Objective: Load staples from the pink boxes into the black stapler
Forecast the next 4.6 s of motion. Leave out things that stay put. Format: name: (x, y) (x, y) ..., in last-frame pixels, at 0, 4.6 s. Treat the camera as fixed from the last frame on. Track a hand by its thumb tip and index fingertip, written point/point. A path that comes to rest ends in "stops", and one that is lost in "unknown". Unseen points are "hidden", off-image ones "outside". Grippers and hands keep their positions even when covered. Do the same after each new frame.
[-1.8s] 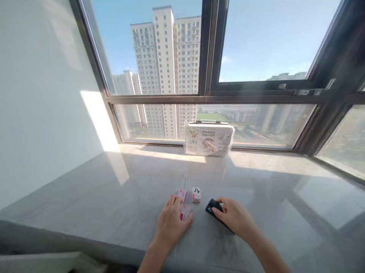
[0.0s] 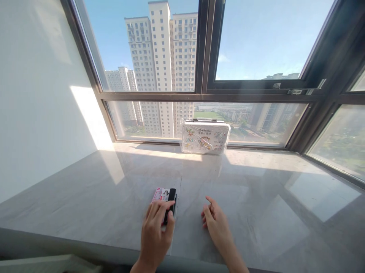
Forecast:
left hand: (171, 211)/(176, 202) (210, 220)/(205, 200)

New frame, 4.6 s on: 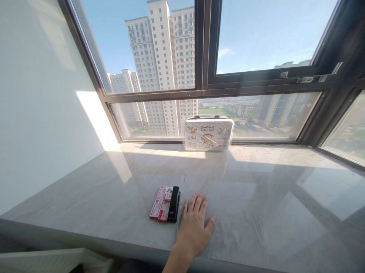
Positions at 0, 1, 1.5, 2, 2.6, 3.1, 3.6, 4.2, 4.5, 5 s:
black stapler: (174, 204) (174, 204) (174, 204) (174, 204) (173, 202) (215, 200) (221, 199) stops
pink staple box with red logo: (164, 211) (164, 211) (164, 211) (164, 211) (164, 211) (164, 211) (164, 211) (187, 223) (213, 223) (212, 221)
left hand: (213, 218)/(209, 198) (213, 217)/(209, 198) (214, 218)/(208, 198) (213, 219)/(209, 198) (200, 242)/(206, 228) (210, 229)/(212, 208) (207, 218)/(204, 201) (185, 231)/(189, 220) (208, 231)/(211, 217) (205, 229)/(208, 217)

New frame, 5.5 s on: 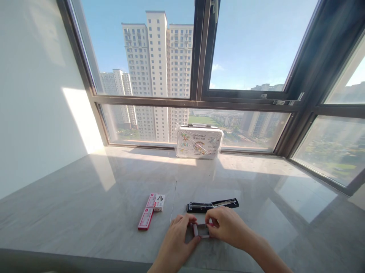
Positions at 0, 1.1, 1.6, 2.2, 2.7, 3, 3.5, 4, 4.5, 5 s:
black stapler: (212, 206) (214, 209) (214, 210) (218, 213) (202, 213) (218, 214) (213, 222) (209, 221) stops
pink staple box with white label: (145, 218) (145, 218) (145, 218) (145, 218) (145, 218) (145, 218) (145, 218) (146, 218) (192, 225) (201, 228)
pink staple box with white label: (152, 200) (152, 200) (152, 200) (152, 200) (152, 200) (152, 200) (152, 200) (152, 200) (152, 200) (153, 213)
left hand: (195, 239)/(197, 224) (197, 220)/(196, 215) (197, 222)/(195, 216) (198, 222)/(197, 215) (195, 221)/(196, 215) (201, 239)/(219, 228) (200, 245)/(202, 219) (145, 224)/(150, 212) (190, 240)/(192, 217) (166, 202)/(170, 189)
right hand: (213, 226)/(208, 227) (203, 212)/(200, 212) (204, 212)/(202, 209) (235, 210)/(229, 207) (207, 218)/(207, 213) (215, 210)/(215, 211) (215, 222)/(210, 219) (215, 220)/(213, 213) (212, 223)/(210, 218) (212, 223)/(210, 218)

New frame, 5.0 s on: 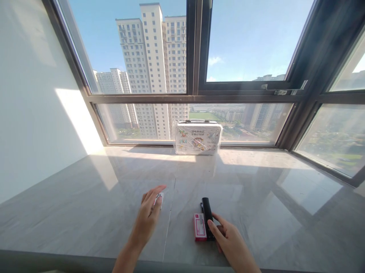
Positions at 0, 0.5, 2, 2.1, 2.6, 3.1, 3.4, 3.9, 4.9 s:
black stapler: (208, 218) (207, 219) (208, 219) (208, 219) (270, 216) (281, 217) stops
pink staple box with red logo: (201, 240) (201, 240) (199, 240) (200, 240) (259, 227) (270, 228) stops
pink staple box with white label: (200, 226) (200, 226) (199, 236) (199, 236) (260, 223) (272, 225) stops
pink staple box with white label: (151, 214) (153, 230) (198, 221) (199, 222) (262, 219) (274, 220) stops
small white printed box: (160, 199) (160, 199) (197, 204) (197, 204) (252, 203) (260, 204) stops
left hand: (162, 202)/(166, 189) (153, 239)/(153, 230) (195, 200)/(190, 217) (198, 202)/(194, 220) (255, 202)/(253, 221) (225, 198)/(227, 209) (193, 215)/(195, 211) (197, 223)/(195, 205) (197, 224)/(195, 205)
right hand: (210, 221)/(209, 216) (211, 222)/(210, 215) (205, 241)/(202, 216) (205, 241)/(202, 217) (269, 238)/(263, 226) (301, 250)/(307, 252) (230, 242)/(230, 243) (207, 223)/(207, 205) (206, 223)/(206, 205)

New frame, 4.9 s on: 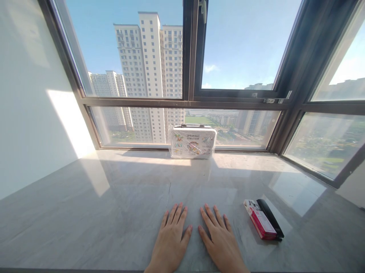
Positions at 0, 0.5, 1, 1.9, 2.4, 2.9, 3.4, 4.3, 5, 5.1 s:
black stapler: (271, 218) (271, 218) (271, 218) (271, 218) (271, 218) (270, 214) (239, 216) (211, 221) (212, 228) (213, 233)
pink staple box with red logo: (261, 231) (261, 231) (261, 231) (261, 231) (261, 231) (261, 231) (230, 228) (176, 223) stops
pink staple box with white label: (262, 227) (262, 227) (262, 227) (262, 227) (262, 227) (262, 227) (231, 224) (165, 211) (165, 198) (165, 198)
pink staple box with white label: (265, 222) (265, 222) (265, 222) (265, 222) (265, 222) (265, 222) (232, 219) (165, 206) (153, 217) (152, 226)
small white printed box: (251, 206) (251, 206) (251, 206) (251, 206) (251, 206) (251, 206) (226, 203) (185, 201) stops

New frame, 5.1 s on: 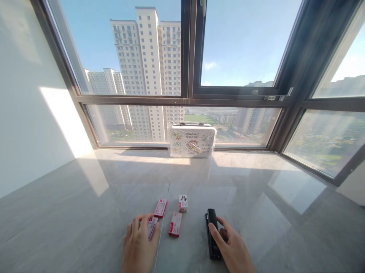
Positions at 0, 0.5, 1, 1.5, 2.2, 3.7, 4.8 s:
black stapler: (213, 234) (214, 234) (206, 221) (205, 222) (210, 225) (210, 225) (198, 221)
pink staple box with red logo: (175, 224) (178, 223) (196, 245) (196, 245) (204, 243) (190, 242) (197, 243)
left hand: (157, 223)/(155, 215) (173, 213)/(174, 208) (195, 258)/(196, 231) (187, 258)/(191, 230) (182, 256)/(183, 239) (182, 254)/(184, 236) (190, 231)/(188, 238)
right hand: (213, 224)/(213, 219) (213, 226)/(214, 220) (206, 222)/(201, 211) (226, 206)/(217, 204) (213, 235)/(218, 248) (192, 245)/(188, 246) (199, 218)/(203, 216)

